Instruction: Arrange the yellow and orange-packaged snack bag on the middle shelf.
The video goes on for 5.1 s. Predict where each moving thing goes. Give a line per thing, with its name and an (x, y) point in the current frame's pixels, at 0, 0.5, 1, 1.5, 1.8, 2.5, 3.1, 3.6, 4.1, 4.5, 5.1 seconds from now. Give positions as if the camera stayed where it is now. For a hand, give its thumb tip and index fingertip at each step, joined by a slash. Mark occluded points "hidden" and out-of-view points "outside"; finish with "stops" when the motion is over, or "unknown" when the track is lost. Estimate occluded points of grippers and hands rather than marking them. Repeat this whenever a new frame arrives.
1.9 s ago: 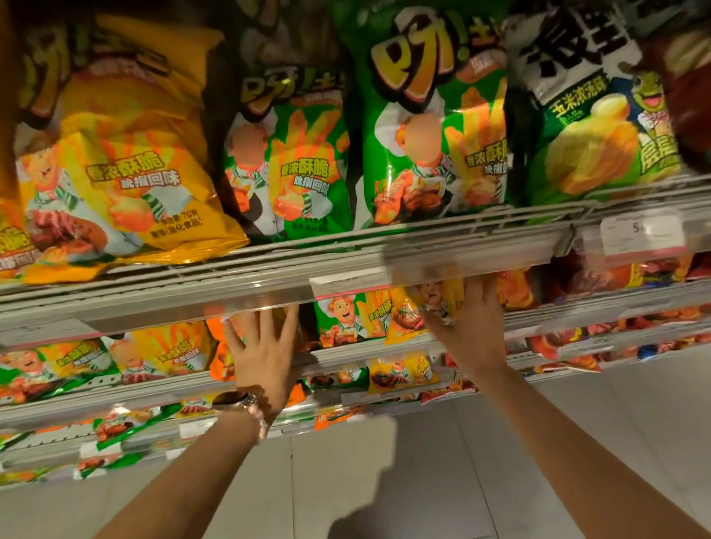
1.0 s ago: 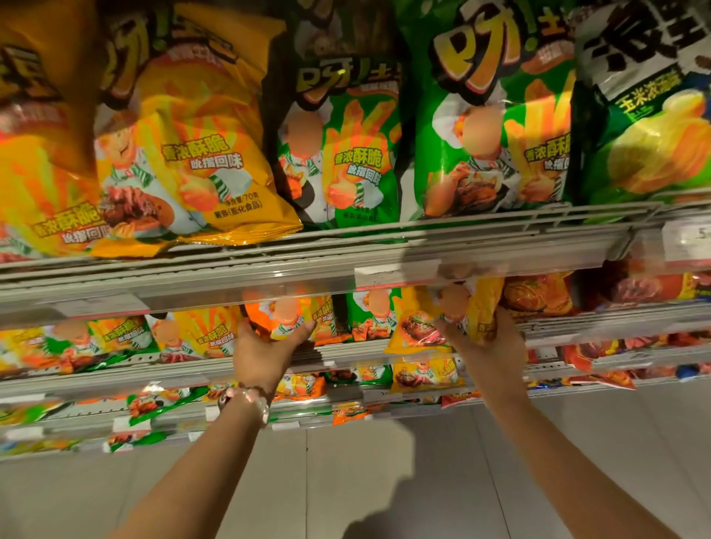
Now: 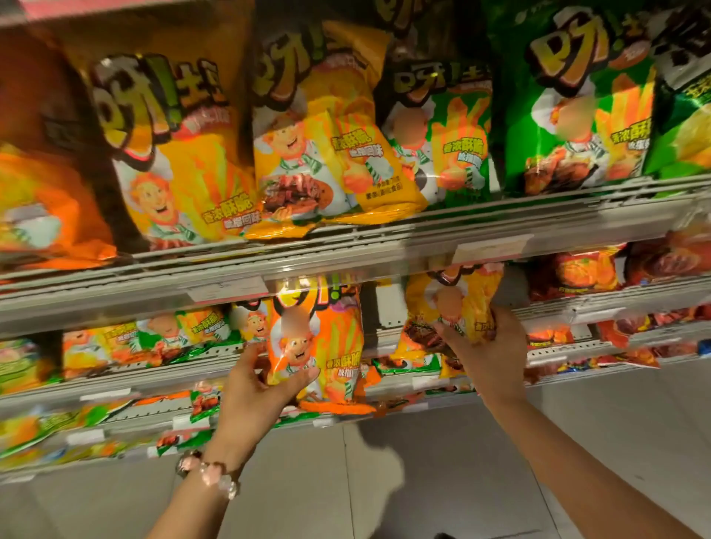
yellow potato stick bag: (450, 311) (365, 299) (353, 305) (358, 300) stops
orange potato stick bag: (317, 342) (254, 361) (260, 358) (273, 355) (268, 363) (248, 363) (232, 364) (176, 357) (180, 331) (193, 327) (188, 323)
green potato stick bag: (183, 333) (183, 333) (183, 333) (183, 333) (183, 333) (187, 327) (140, 354) (21, 408) (27, 405) (61, 392) (182, 377)
left hand: (315, 370)/(290, 348) (245, 393)/(224, 373) (255, 389)/(239, 367) (266, 383)/(249, 363) (245, 399)/(241, 381) (192, 334)/(161, 327) (134, 361)/(120, 344) (11, 442)/(13, 414) (16, 437)/(20, 407) (52, 424)/(53, 387) (169, 411)/(166, 342)
right hand: (438, 323)/(464, 318) (358, 303)/(383, 289) (342, 312)/(375, 291) (276, 348)/(296, 321) (260, 365)/(283, 334) (233, 379)/(279, 331) (216, 375)/(265, 334) (159, 338)/(192, 314) (173, 307)/(203, 300) (179, 319)/(209, 302) (187, 381)/(231, 333)

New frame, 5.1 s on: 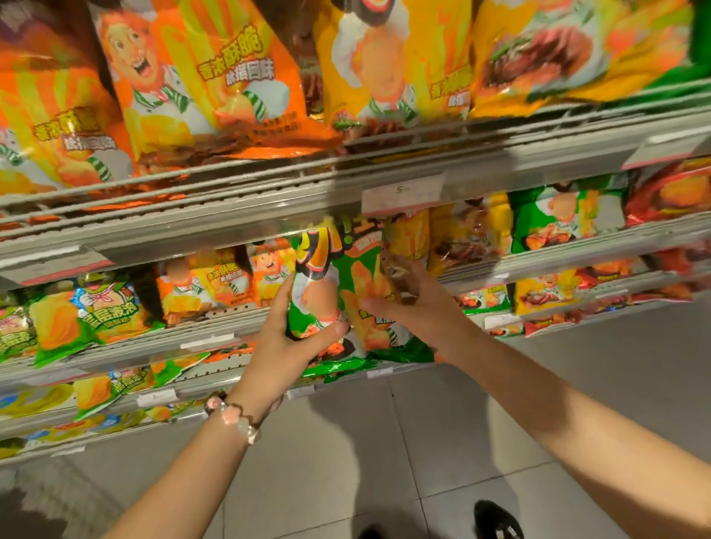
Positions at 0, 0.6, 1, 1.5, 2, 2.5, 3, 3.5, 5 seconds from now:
green potato stick bag: (347, 298) (554, 266) (633, 228) (608, 179) (638, 149) (627, 151) (629, 143) stops
yellow potato stick bag: (544, 291) (544, 291) (544, 291) (544, 291) (544, 291) (544, 291) (544, 291) (548, 283) (522, 307)
left hand: (348, 329)/(310, 267) (574, 317)/(521, 250) (491, 285)/(504, 209) (499, 278)/(493, 200) (517, 264)/(507, 200) (517, 262)/(515, 202) (522, 307)/(528, 282) (479, 321)/(494, 278) (453, 313)/(404, 293)
right hand: (358, 300)/(378, 255) (577, 265)/(583, 252) (687, 214)/(676, 201) (661, 162)/(679, 160) (627, 228)/(697, 161) (595, 238)/(653, 178) (609, 271)/(618, 245) (547, 284)/(579, 254) (514, 313)/(546, 282)

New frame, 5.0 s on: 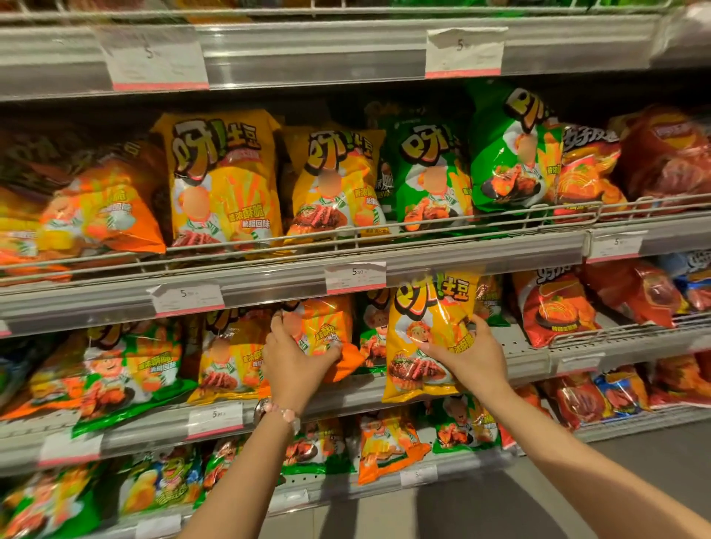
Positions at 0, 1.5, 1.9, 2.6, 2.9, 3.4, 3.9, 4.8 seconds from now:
yellow potato stick bag: (431, 336) (323, 334) stops
orange potato stick bag: (320, 337) (213, 376) (230, 370) (206, 360) (156, 365) (162, 360) (160, 358) (157, 355)
green potato stick bag: (131, 372) (131, 372) (140, 362) (95, 368) (19, 391) (41, 410) (136, 391) (439, 337)
left hand: (340, 344)/(277, 313) (241, 401)/(178, 355) (156, 378)/(89, 358) (96, 372)/(45, 366) (17, 413)/outside (24, 450)/outside (116, 428)/(90, 390) (385, 413)/(380, 326)
right hand: (419, 342)/(466, 311) (212, 379)/(251, 335) (238, 362)/(263, 327) (209, 346)/(239, 311) (158, 355)/(189, 341) (147, 361)/(184, 353) (119, 382)/(177, 341) (445, 327)/(453, 314)

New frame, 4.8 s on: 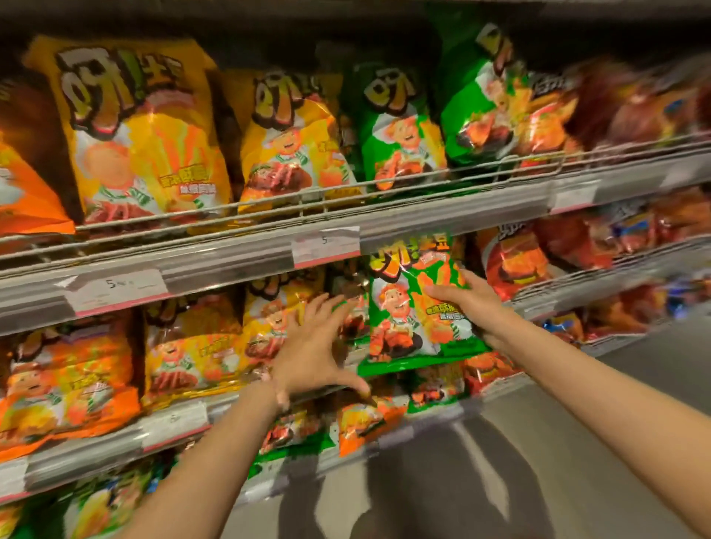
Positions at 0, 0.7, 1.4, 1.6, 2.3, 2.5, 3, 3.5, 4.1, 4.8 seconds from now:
green potato stick bag: (417, 302) (441, 276) (439, 273) (440, 271) (441, 263) (441, 263) (441, 263) (441, 263) (441, 263) hidden
orange potato stick bag: (370, 415) (370, 415) (370, 415) (370, 415) (370, 415) (364, 406) (362, 411) (363, 417) (280, 454) (200, 490)
left hand: (370, 387)/(355, 297) (351, 357)/(359, 298) (360, 370)/(365, 318) (362, 377)/(365, 327) (370, 440)/(365, 415) (367, 428)/(344, 415) (362, 420)/(348, 416) (364, 420)/(358, 437) (282, 463)/(278, 457) outside/(156, 531)
right hand: (423, 291)/(429, 277) (453, 263)/(460, 248) (452, 268)/(457, 254) (456, 272)/(462, 258) (430, 377)/(419, 376) (399, 413)/(391, 398) (377, 403)/(391, 388) (382, 413)/(389, 404) (308, 454)/(314, 433) (191, 505)/(204, 478)

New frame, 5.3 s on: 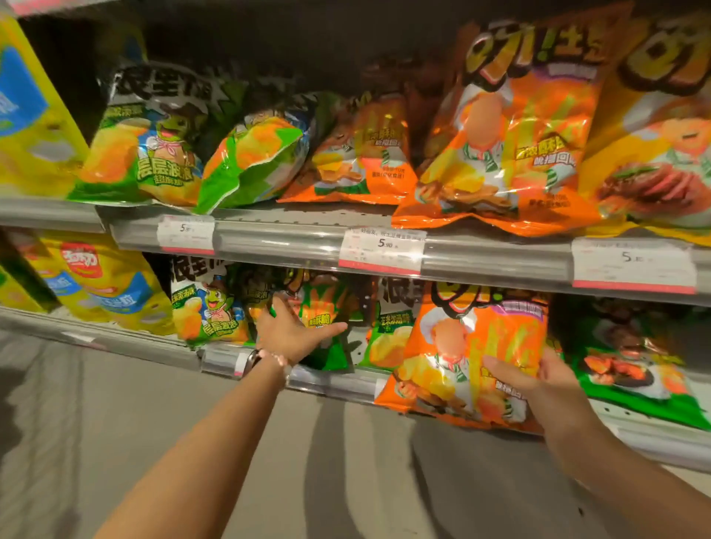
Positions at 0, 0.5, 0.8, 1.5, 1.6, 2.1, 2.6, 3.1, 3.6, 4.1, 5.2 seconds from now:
orange potato stick bag: (472, 353) (430, 347) (439, 348) (527, 349) (537, 351) (577, 354) (525, 342) (413, 314) (412, 317) stops
green potato stick bag: (314, 317) (302, 313) (301, 316) (313, 320) (322, 318) (322, 318) (322, 318) (322, 318) (322, 318) (321, 310) (385, 348)
white and green frog snack bag: (394, 322) (394, 322) (394, 322) (394, 322) (420, 323) (416, 326) (367, 355) (298, 341) (250, 338) (233, 336) (276, 333)
left hand: (343, 323)/(279, 300) (325, 321)/(273, 299) (321, 322)/(265, 297) (420, 327)/(363, 280) (449, 344)/(384, 290) (434, 334)/(386, 282) (383, 372)/(339, 290) (304, 363)/(250, 288) (259, 359)/(200, 293) (244, 358)/(182, 297) (284, 344)/(240, 285)
right hand: (481, 359)/(493, 337) (442, 352)/(462, 329) (448, 357)/(468, 333) (543, 353)/(554, 327) (551, 355)/(562, 330) (590, 354)/(608, 332) (533, 338)/(556, 326) (417, 324)/(435, 311) (414, 338)/(460, 318) (306, 333)/(343, 293) (396, 356)/(422, 280)

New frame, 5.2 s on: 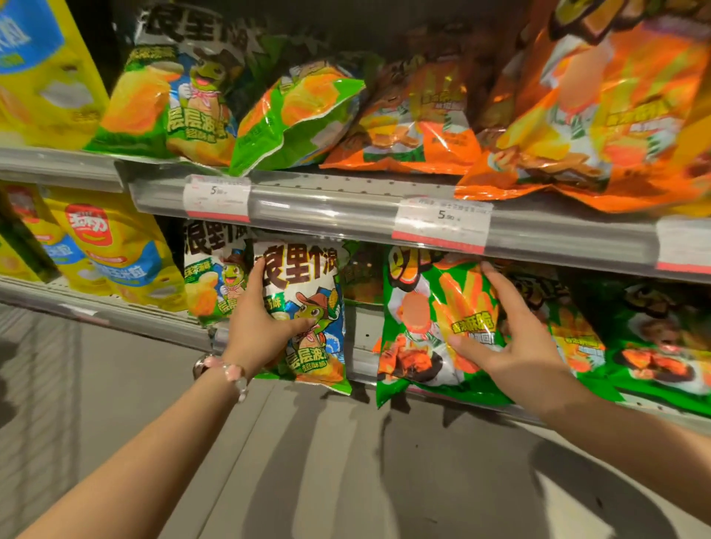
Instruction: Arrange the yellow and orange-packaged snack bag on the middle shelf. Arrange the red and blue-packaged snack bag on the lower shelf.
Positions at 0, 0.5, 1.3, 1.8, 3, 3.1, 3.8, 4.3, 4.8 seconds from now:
green potato stick bag: (442, 328) (549, 342) outside outside outside outside outside stops
white and green frog snack bag: (302, 311) (343, 297) (336, 297) (336, 297) hidden hidden hidden hidden hidden
left hand: (313, 323)/(266, 259) (351, 293)/(309, 272) outside outside outside outside outside outside outside
right hand: (445, 339)/(477, 258) (557, 350)/(602, 272) outside outside outside outside outside outside outside

